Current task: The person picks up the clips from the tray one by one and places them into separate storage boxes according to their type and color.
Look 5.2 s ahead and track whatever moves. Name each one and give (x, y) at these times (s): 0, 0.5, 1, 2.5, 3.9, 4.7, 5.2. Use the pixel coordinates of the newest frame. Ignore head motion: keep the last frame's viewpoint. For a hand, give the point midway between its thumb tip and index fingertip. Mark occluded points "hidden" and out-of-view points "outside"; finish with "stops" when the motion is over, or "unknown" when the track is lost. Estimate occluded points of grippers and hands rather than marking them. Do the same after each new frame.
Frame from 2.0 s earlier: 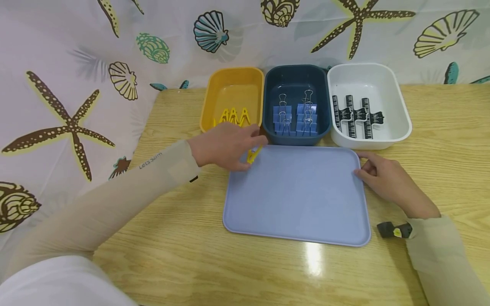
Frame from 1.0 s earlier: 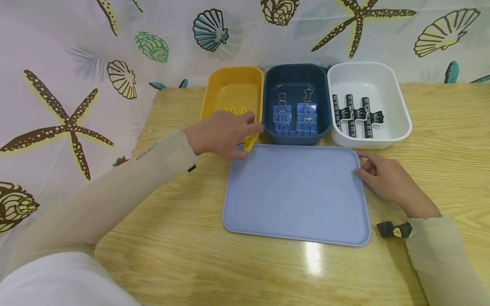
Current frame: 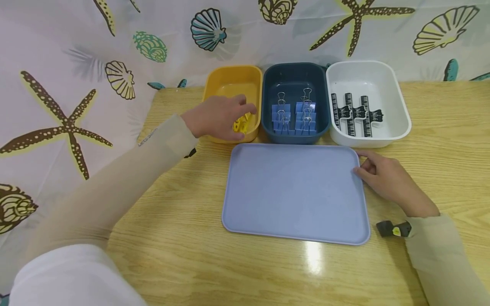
yellow plastic clip: (241, 123) (242, 116) (244, 113) (249, 118) (249, 120) stops
left hand: (251, 126) (250, 119) (251, 115) (252, 121) (252, 123) stops

